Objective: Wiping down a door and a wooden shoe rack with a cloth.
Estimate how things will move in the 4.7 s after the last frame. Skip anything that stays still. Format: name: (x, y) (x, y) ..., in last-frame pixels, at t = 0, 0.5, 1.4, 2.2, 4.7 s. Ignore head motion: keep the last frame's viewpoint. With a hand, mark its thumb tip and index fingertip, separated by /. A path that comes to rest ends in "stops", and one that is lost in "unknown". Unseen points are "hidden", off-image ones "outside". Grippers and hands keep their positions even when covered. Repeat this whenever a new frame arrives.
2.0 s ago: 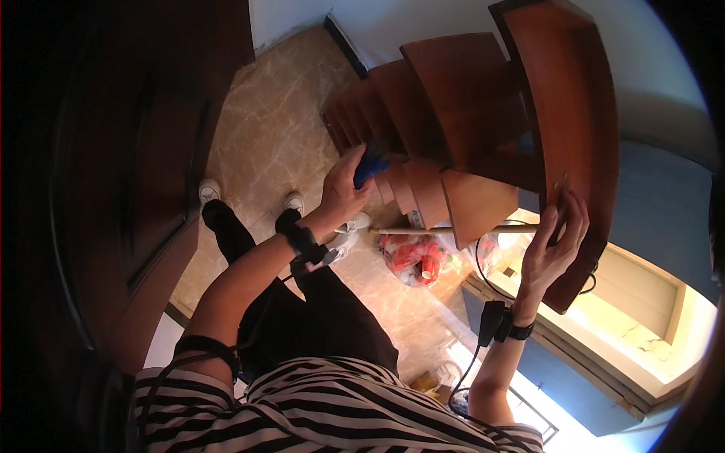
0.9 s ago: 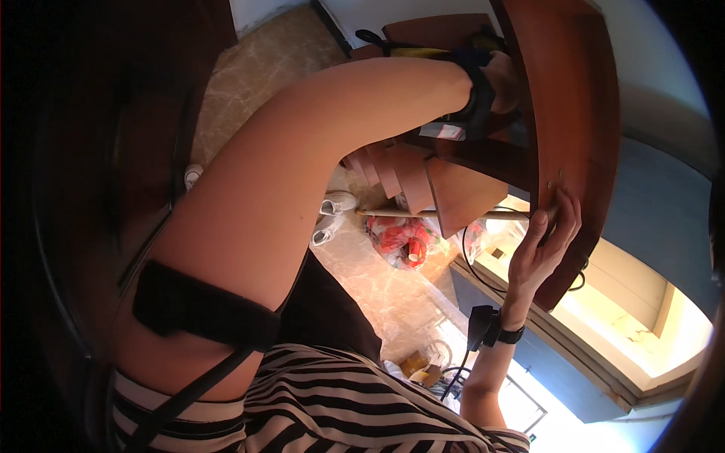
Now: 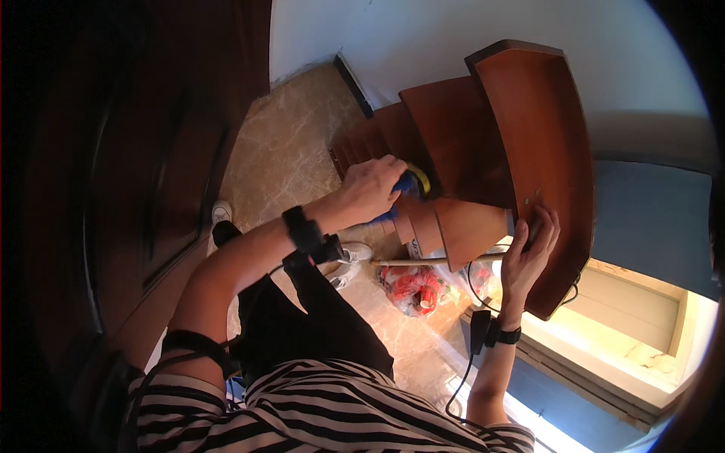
blue, yellow and grey cleaning cloth: (408, 186) (468, 149) (480, 130) (479, 112) (389, 187)
left hand: (396, 187)/(403, 164) (459, 171)/(469, 165) (486, 169)/(505, 141) (513, 159)/(521, 155) (118, 311)/(93, 310)
right hand: (525, 219)/(540, 206) (526, 217)/(542, 205) (536, 220)/(547, 204) (529, 223)/(543, 207) (383, 196)/(398, 169)

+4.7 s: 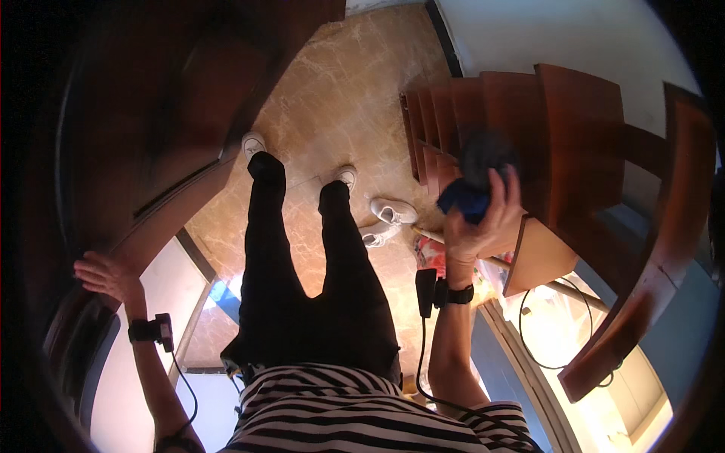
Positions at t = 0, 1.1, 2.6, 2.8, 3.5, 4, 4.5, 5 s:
blue, yellow and grey cleaning cloth: (476, 181) (511, 94) (536, 127) (532, 138) (460, 58) (509, 147) (521, 159) (490, 157)
left hand: (116, 246)/(88, 248) (118, 250)/(91, 274) (124, 230)/(89, 259) (120, 235)/(87, 260) (115, 239)/(80, 270) unknown
right hand: (463, 188)/(496, 163) (525, 80)/(540, 76) (558, 100)/(572, 111) (545, 118)/(564, 125) (468, 39)/(479, 27) (542, 120)/(558, 129) (552, 135)/(557, 156) (522, 136)/(522, 161)

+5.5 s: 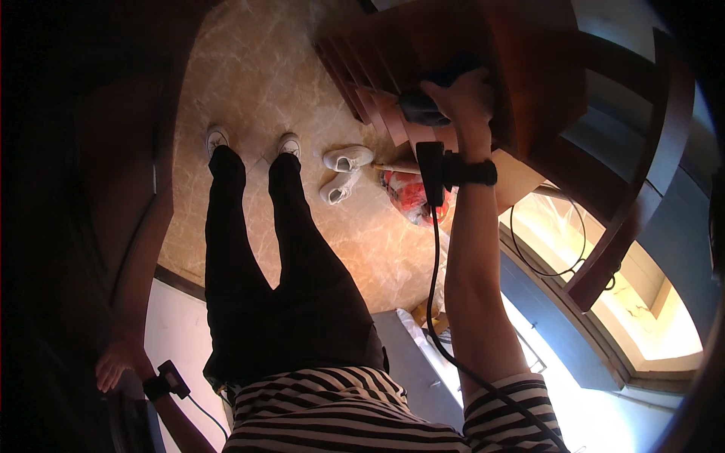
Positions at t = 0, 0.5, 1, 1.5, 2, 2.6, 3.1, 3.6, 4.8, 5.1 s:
blue, yellow and grey cleaning cloth: (436, 96) (352, 143) (476, 167) (440, 223) (542, 304) (549, 278) (445, 248) (343, 164) (372, 32) (411, 59)
right hand: (419, 80)/(473, 71) (344, 127)/(375, 112) (455, 169)/(500, 155) (434, 240)/(456, 216) (551, 306)/(561, 297) (571, 291)/(569, 273) (456, 245)/(460, 229) (365, 174)/(353, 154) (450, 53)/(473, 44) (443, 53)/(469, 41)

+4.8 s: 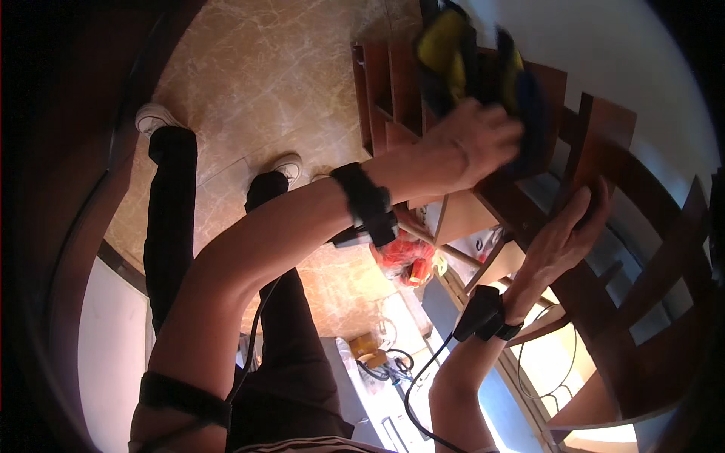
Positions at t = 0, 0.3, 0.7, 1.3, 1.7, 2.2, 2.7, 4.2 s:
blue, yellow and grey cleaning cloth: (481, 79) (492, 129) (491, 58) (503, 119) (504, 105) (509, 61) (463, 51) (478, 103)
left hand: (486, 162)/(505, 147) (508, 197)/(506, 193) (508, 109)/(515, 99) (544, 186)/(553, 176) (537, 163)/(550, 153) (546, 104)/(561, 94) (475, 82)/(490, 57) (496, 137)/(518, 92)
right hand: (591, 188)/(602, 177) (589, 188)/(601, 172) (582, 192)/(597, 177) (573, 200)/(587, 184) (573, 202)/(588, 183) (569, 200)/(585, 185) (573, 198)/(589, 180) (582, 200)/(595, 179)

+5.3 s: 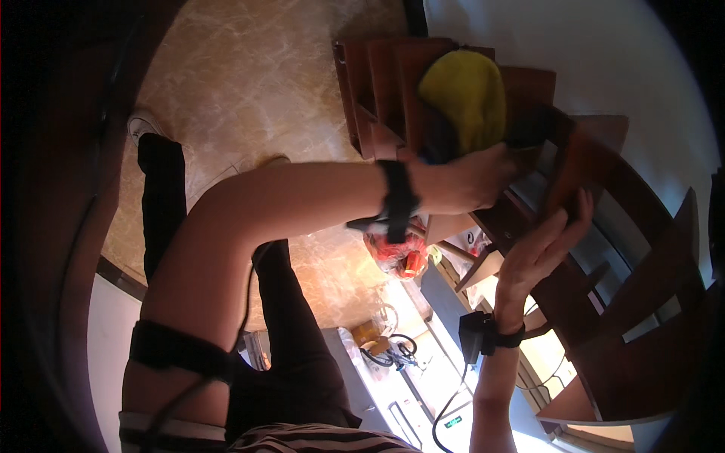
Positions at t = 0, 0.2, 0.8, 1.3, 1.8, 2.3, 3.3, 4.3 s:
blue, yellow and grey cleaning cloth: (470, 108) (409, 150) (419, 104) (433, 101) (444, 63) (386, 68) (405, 114) (431, 67)
left hand: (475, 194)/(479, 183) (415, 203)/(432, 191) (428, 149)/(445, 142) (511, 145)/(516, 145) (483, 77)/(496, 71) (390, 83)/(421, 57) (449, 150)/(465, 140) (473, 83)/(483, 75)
right hand: (563, 214)/(585, 188) (561, 211)/(579, 185) (566, 222)/(583, 192) (559, 229)/(582, 201) (559, 227)/(578, 203) (561, 223)/(579, 193) (562, 221)/(580, 194) (558, 224)/(582, 199)

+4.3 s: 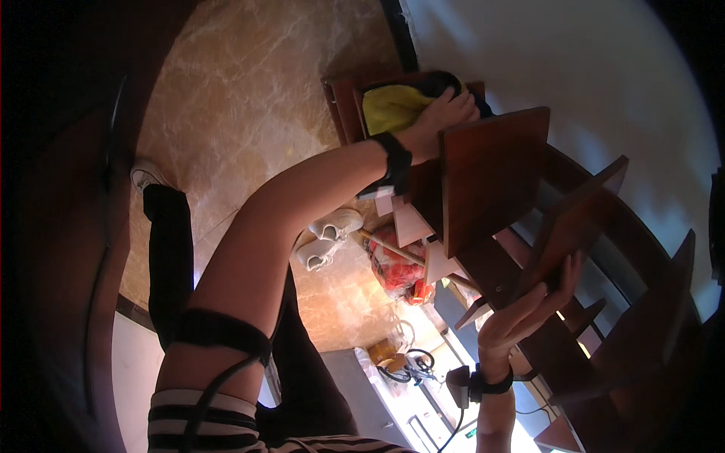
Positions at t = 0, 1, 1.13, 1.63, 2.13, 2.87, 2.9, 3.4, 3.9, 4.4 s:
blue, yellow and grey cleaning cloth: (417, 104) (362, 104) (384, 136) (330, 237) (245, 362) hidden hidden hidden hidden hidden
left hand: (462, 117)/(472, 107) (386, 111)/(401, 75) (401, 171)/(393, 126) (349, 261)/(361, 238) (251, 369)/(244, 340) unknown
right hand: (542, 286)/(571, 255) (540, 282)/(565, 250) (539, 281)/(564, 250) (532, 264)/(559, 242) (440, 326)/(483, 305) (399, 308)/(391, 301) (402, 309)/(393, 303) (391, 350)/(388, 344) (414, 364)/(410, 358) (582, 401)/(585, 391)

